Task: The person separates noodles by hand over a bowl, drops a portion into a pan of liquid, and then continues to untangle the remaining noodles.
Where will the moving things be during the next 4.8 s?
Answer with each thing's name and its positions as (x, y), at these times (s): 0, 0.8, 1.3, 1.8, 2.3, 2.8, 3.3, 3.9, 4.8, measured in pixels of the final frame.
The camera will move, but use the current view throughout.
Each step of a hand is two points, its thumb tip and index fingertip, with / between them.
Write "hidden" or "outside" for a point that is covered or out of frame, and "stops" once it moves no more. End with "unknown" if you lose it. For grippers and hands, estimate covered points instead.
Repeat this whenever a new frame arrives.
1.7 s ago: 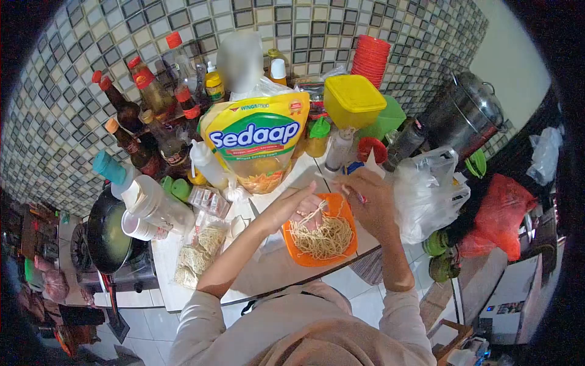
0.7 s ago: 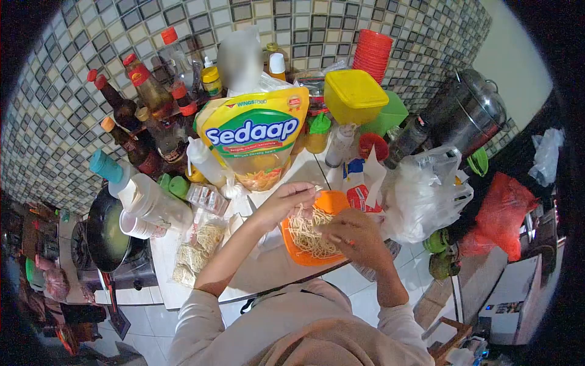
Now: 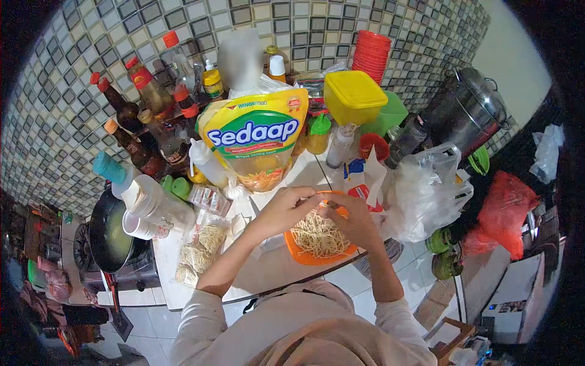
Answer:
noodle strands wound around a pink piece: (322, 203) (321, 187) (323, 184) (315, 189) (304, 193) (309, 198) (319, 219) (318, 210) (315, 214)
left hand: (321, 199)/(317, 207) (319, 184)/(324, 198) (320, 184)/(333, 187) (310, 185)/(322, 184) (305, 191)/(311, 187) (306, 199)/(313, 190) (314, 228)/(321, 227) (314, 212)/(323, 213) (315, 220)/(318, 213)
right hand: (322, 213)/(324, 198) (333, 193)/(327, 188) (325, 195)/(318, 186) (321, 201)/(314, 200) (319, 217)/(317, 205) (326, 217)/(317, 207) (333, 221)/(324, 215) (327, 208)/(319, 201) (321, 212)/(316, 207)

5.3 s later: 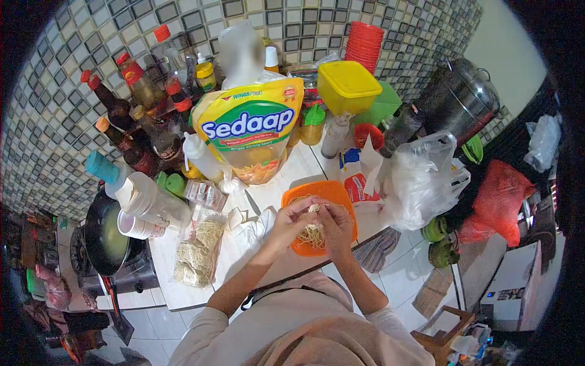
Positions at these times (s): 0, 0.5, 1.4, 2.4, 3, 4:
orange plastic bowl of noodles: (318, 218) (318, 218) (318, 218) (318, 218) (314, 219) (304, 218)
noodle strands wound around a pink piece: (314, 212) (291, 231) (103, 238) (100, 224) hidden hidden
left hand: (313, 211)/(312, 194) (278, 224)/(292, 213) (101, 233)/(107, 233) (89, 217)/(89, 215) (217, 263)/(224, 257) (272, 214)/(275, 203)
right hand: (321, 210)/(317, 203) (290, 222)/(285, 217) (189, 241)/(189, 236) (208, 250)/(208, 242) (316, 228)/(321, 216) (328, 192)/(328, 190)

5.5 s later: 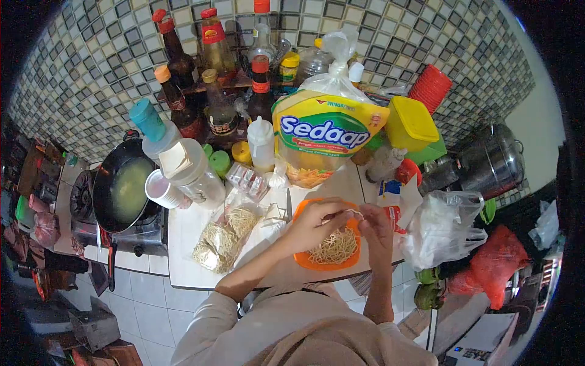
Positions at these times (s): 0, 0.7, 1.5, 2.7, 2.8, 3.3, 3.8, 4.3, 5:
noodle strands wound around a pink piece: (346, 215) (326, 205) (289, 227) (309, 240) (306, 243) (305, 237) (306, 229) (316, 246) (307, 228)
left hand: (349, 216)/(355, 215) (328, 201)/(341, 195) (287, 222)/(293, 230) (307, 233)/(317, 235) (305, 238)/(313, 242) (296, 234)/(306, 234) (303, 231)/(308, 225) (313, 247)/(323, 244) (306, 227)/(312, 225)
right hand: (362, 220)/(362, 211) (342, 227)/(337, 228) (452, 207)/(441, 212) (323, 235)/(318, 227) (328, 230)/(325, 226) (319, 234)/(320, 230) (312, 246)/(314, 237) (328, 236)/(330, 229) (314, 243)/(316, 237)

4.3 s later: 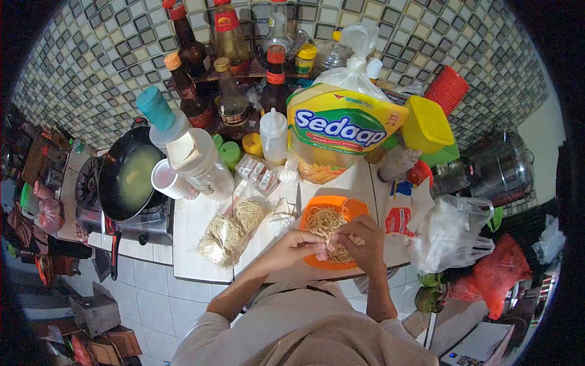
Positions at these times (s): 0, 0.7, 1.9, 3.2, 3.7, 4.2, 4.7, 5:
noodle strands wound around a pink piece: (325, 246) (318, 226) (317, 224) (315, 225) (314, 230) (317, 229) (325, 237) (328, 239)
left hand: (322, 247)/(333, 244) (317, 226)/(322, 224) (313, 224)/(318, 218) (311, 221)/(320, 223) (312, 221)/(322, 222) (313, 223)/(321, 222) (322, 234)/(327, 230) (324, 241)/(332, 233)
right hand: (338, 236)/(341, 230) (323, 243)/(326, 237) (322, 243)/(323, 237) (326, 237)/(330, 233) (321, 242)/(325, 237) (324, 245)/(321, 241) (330, 236)/(332, 229) (331, 234)/(334, 230)

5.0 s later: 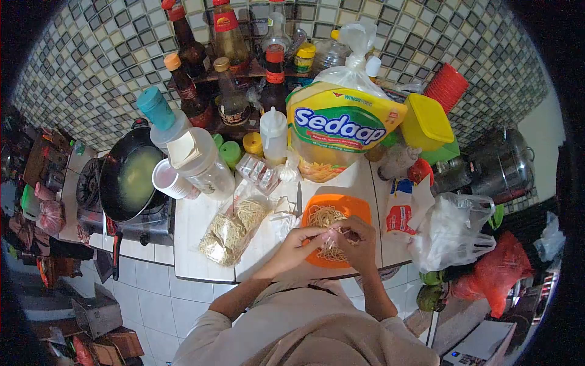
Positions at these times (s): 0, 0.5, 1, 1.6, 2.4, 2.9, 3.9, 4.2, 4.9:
noodle strands wound around a pink piece: (329, 237) (327, 235) (325, 246) (324, 248) (317, 225) (318, 225) (323, 229) (316, 229) (322, 249)
left hand: (325, 239)/(332, 231) (322, 235)/(329, 231) (324, 242)/(332, 244) (323, 243)/(333, 245) (312, 221)/(323, 220) (315, 224)/(323, 222) (318, 230)/(326, 230) (312, 224)/(321, 225) (325, 248)/(332, 247)
right hand: (332, 232)/(334, 228) (335, 228)/(333, 225) (333, 240)/(331, 233) (334, 241)/(334, 236) (323, 237)/(326, 230) (324, 242)/(327, 233) (332, 229)/(329, 222) (338, 231)/(337, 224) (332, 244)/(335, 239)

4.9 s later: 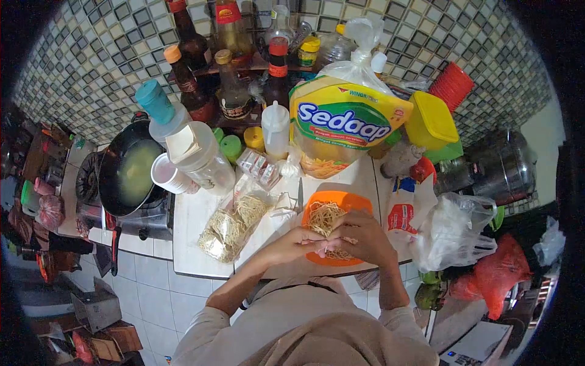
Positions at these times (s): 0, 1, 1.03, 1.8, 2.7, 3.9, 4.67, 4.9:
noodle strands wound around a pink piece: (324, 247) (317, 225) (317, 224) (317, 216) (328, 243) (312, 220) (325, 236) (326, 234)
left hand: (326, 246)/(333, 246) (314, 221)/(321, 222) (314, 220)/(321, 221) (314, 217)/(321, 214) (323, 242)/(328, 245) (305, 212)/(316, 216) (318, 231)/(320, 229) (319, 234)/(322, 232)
right hand: (334, 243)/(336, 238) (327, 233)/(327, 225) (326, 234)/(326, 226) (317, 245)/(317, 237) (332, 240)/(334, 233) (313, 241)/(314, 236) (326, 238)/(329, 232) (330, 233)/(334, 227)

